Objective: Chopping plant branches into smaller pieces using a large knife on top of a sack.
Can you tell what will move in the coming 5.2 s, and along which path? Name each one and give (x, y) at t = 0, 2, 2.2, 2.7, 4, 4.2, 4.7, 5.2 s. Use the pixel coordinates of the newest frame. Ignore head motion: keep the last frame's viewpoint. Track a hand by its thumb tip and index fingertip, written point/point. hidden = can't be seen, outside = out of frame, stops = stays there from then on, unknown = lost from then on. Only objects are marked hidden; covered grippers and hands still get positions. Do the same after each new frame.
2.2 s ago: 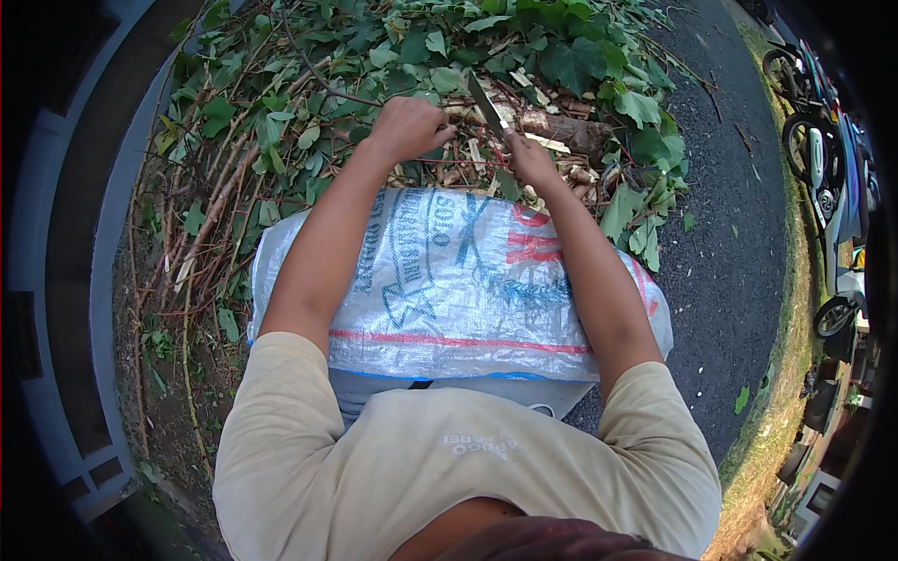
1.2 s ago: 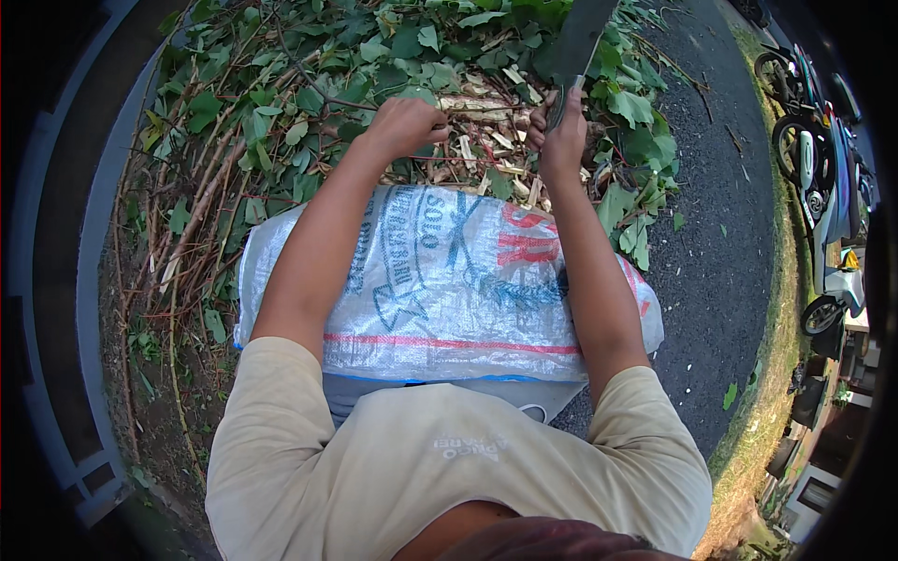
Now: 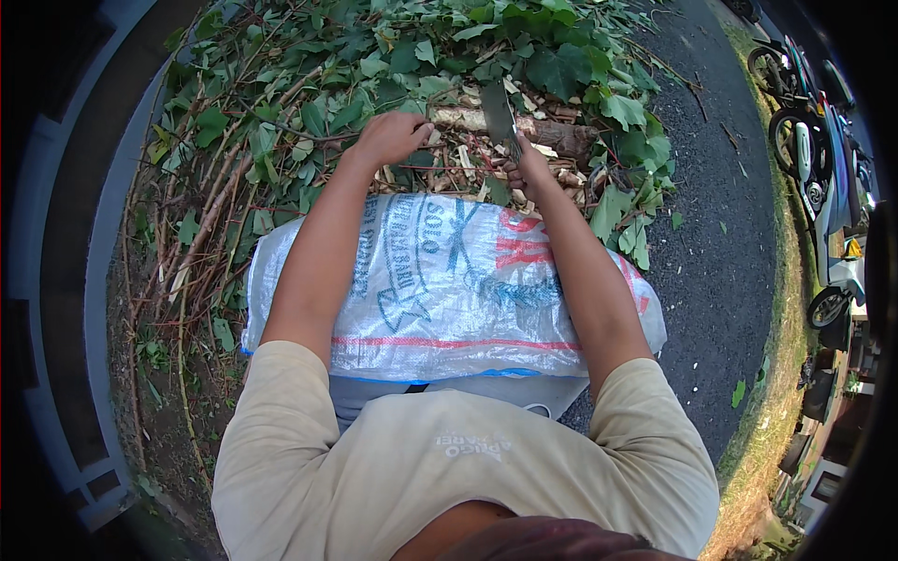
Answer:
large cleaver knife: (501, 123) (505, 79) (530, 54) (485, 116) (482, 114) (480, 114) (491, 111) (523, 97)
thin forked brown branch: (334, 137) (350, 155) (352, 154) (354, 148) (318, 146) (329, 142) (358, 81) outside
left hand: (431, 131)/(423, 128) (441, 185)/(443, 177) (443, 181)/(445, 172) (443, 172)/(439, 166) (332, 132)/(349, 136) (330, 106)/(339, 136) outside/(377, 62) unknown
right hand: (518, 133)/(507, 158) (511, 117)/(501, 136) (526, 102)/(511, 118) (499, 138)/(502, 165) (499, 135)/(495, 165) (497, 134)/(496, 167) (504, 123)/(498, 151) (528, 108)/(513, 131)

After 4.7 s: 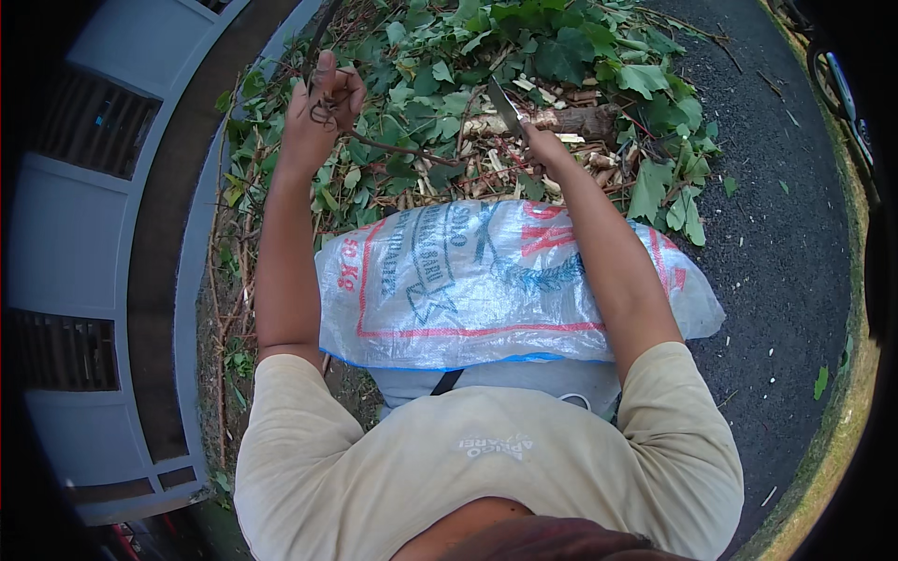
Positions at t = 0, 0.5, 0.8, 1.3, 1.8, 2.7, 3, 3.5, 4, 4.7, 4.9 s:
large cleaver knife: (508, 112) (531, 91) (541, 78) (528, 76) (487, 126) (501, 109) (514, 116) (500, 128) (526, 89) (510, 89) (498, 89)
thin forked brown branch: (337, 123) (278, 49) (307, 88) (409, 172) (392, 142) (412, 127) (413, 134) (416, 132) (427, 131) (399, 83) (410, 96)
left hand: (322, 54)/(351, 104) (130, 53)/(217, 34) (173, 98)/(211, 94) (334, 136)/(357, 139) (315, 165)/(326, 151) (359, 146)/(360, 147) (365, 155)/(364, 154) (368, 157)/(369, 158) (363, 148)/(369, 144) (386, 103)/(405, 112) (400, 109)/(410, 118)
right hand: (523, 120)/(526, 149) (539, 100)/(533, 126) (548, 94)/(538, 118) (539, 99)/(536, 125) (503, 136)/(509, 161) (520, 126)/(519, 149) (530, 124)/(524, 146) (513, 144)/(521, 163) (541, 113)/(532, 131) (527, 113)/(526, 135) (517, 119)/(519, 140)

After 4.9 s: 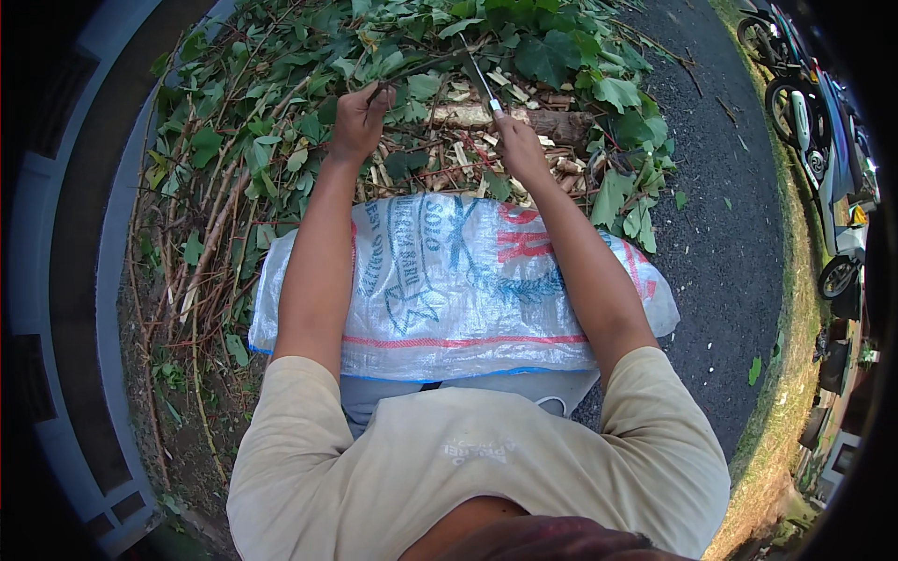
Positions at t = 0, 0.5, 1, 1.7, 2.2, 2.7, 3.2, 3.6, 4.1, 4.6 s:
large cleaver knife: (483, 81) (463, 114) (464, 119) (481, 76) (465, 118) (496, 70) (473, 115) (558, 62) (515, 66) (482, 120)
thin forked brown branch: (398, 74) (444, 123) (355, 109) (386, 98) (368, 87) (362, 97) (407, 96) (408, 89) (389, 100) (410, 97)
left hand: (387, 88)/(389, 100) (454, 134)/(431, 129) (352, 73)/(354, 74) (386, 83)/(385, 84) (369, 91)/(365, 80) (368, 78)/(367, 67) (394, 89)/(401, 73) (392, 86)/(398, 69) (391, 84)/(392, 71) (404, 96)/(409, 81)
right hand: (499, 117)/(494, 138) (486, 133)/(488, 158) (486, 136)/(492, 161) (498, 117)/(492, 136) (482, 141)/(476, 160) (508, 111)/(499, 133) (489, 135)/(481, 159) (523, 115)/(507, 122) (523, 106)/(514, 128) (495, 140)/(493, 162)

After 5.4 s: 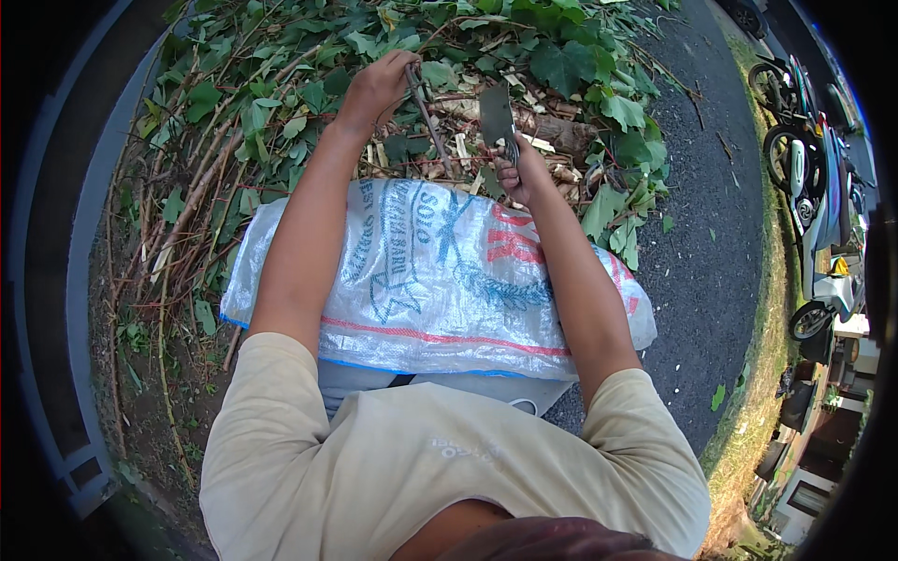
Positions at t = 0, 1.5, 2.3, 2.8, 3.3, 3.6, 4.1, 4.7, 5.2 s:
large cleaver knife: (500, 121) (499, 117) (515, 111) (469, 110) (484, 108) (492, 75) (522, 53) (484, 112) (478, 115)
thin forked brown branch: (414, 81) (393, 72) (399, 71) (411, 109) (405, 97) (398, 106) (407, 104) (407, 91) (409, 91)
left hand: (411, 75)/(419, 60) (398, 67)/(402, 65) (388, 64)/(394, 68) (413, 90)/(421, 101) (418, 88)/(422, 92) (413, 92)/(418, 99) (414, 93)/(420, 98) (414, 89)/(424, 91) (418, 85)/(429, 88)
right hand: (516, 133)/(499, 153) (517, 129)/(501, 142) (528, 125)/(509, 144) (476, 139)/(476, 165) (494, 127)/(485, 153) (495, 120)/(483, 143) (519, 92)/(512, 118) (479, 147)/(480, 160) (485, 148)/(491, 162)

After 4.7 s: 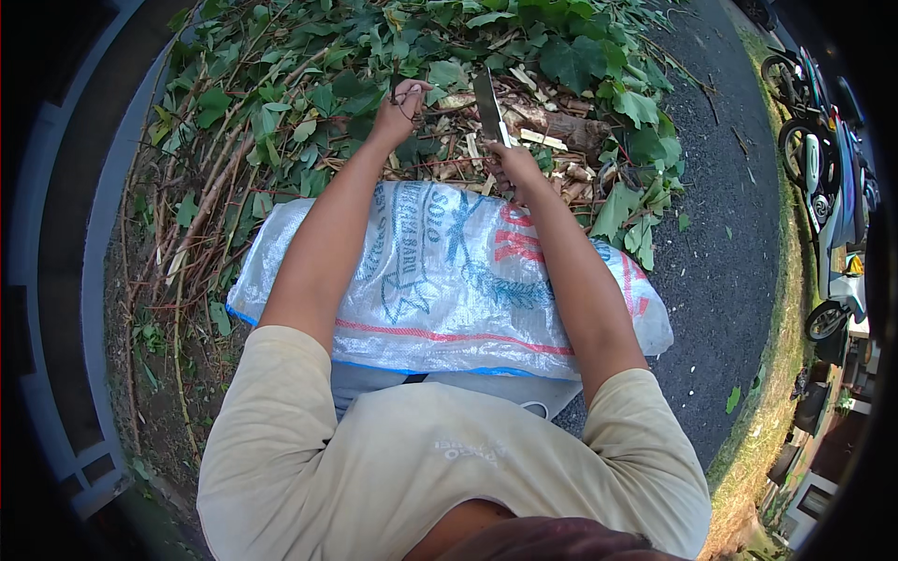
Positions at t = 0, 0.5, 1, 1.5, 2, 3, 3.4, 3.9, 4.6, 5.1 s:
large cleaver knife: (491, 111) (486, 114) (515, 69) (571, 93) (558, 73) (525, 49) (487, 108) (497, 86) (497, 107) (511, 59)
thin forked brown branch: (413, 93) (415, 93) (393, 86) (406, 93) (403, 92) (392, 91) (394, 97) (398, 83) (409, 96) (420, 102)
left hand: (419, 90)/(430, 92) (423, 87)/(434, 89) (395, 73)/(408, 76) (379, 68)/(395, 80) (396, 74)/(406, 78) (388, 64)/(399, 73) (393, 71)/(404, 81) (402, 64)/(411, 74) (411, 68)/(421, 79) (421, 79)/(429, 89)
right hand: (487, 146)/(489, 159) (494, 147)/(501, 161) (504, 118)/(506, 135) (544, 113)/(543, 129) (543, 106)/(530, 126) (523, 103)/(512, 127) (498, 135)/(493, 155) (507, 125)/(503, 150) (509, 132)/(508, 158) (520, 107)/(512, 130)

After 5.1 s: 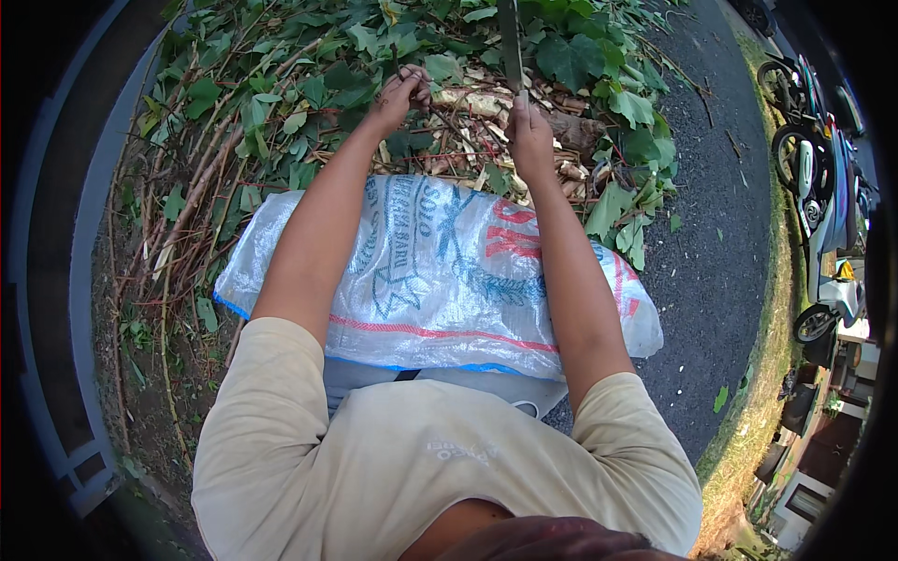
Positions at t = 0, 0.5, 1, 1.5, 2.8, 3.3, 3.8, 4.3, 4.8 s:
large cleaver knife: (512, 53) (490, 59) (480, 97) (537, 50) (539, 46) (489, 69) (478, 93) (465, 107) (501, 93)
thin forked brown branch: (417, 94) (417, 90) (419, 92) (434, 94) (433, 100) (432, 103) stops
left hand: (418, 71)/(427, 81) (414, 77)/(424, 82) (420, 77)/(420, 87) (429, 94)/(424, 96) (431, 100)/(426, 108) (429, 104)/(426, 114) (432, 104)/(429, 114) (428, 107)/(426, 118) (438, 112)/(431, 103)
right hand: (519, 102)/(509, 125) (506, 102)/(501, 130) (501, 123)/(496, 154) (532, 101)/(513, 121) (542, 90)/(515, 107) (501, 104)/(493, 136) (488, 125)/(479, 147) (480, 134)/(479, 162) (511, 113)/(500, 138)

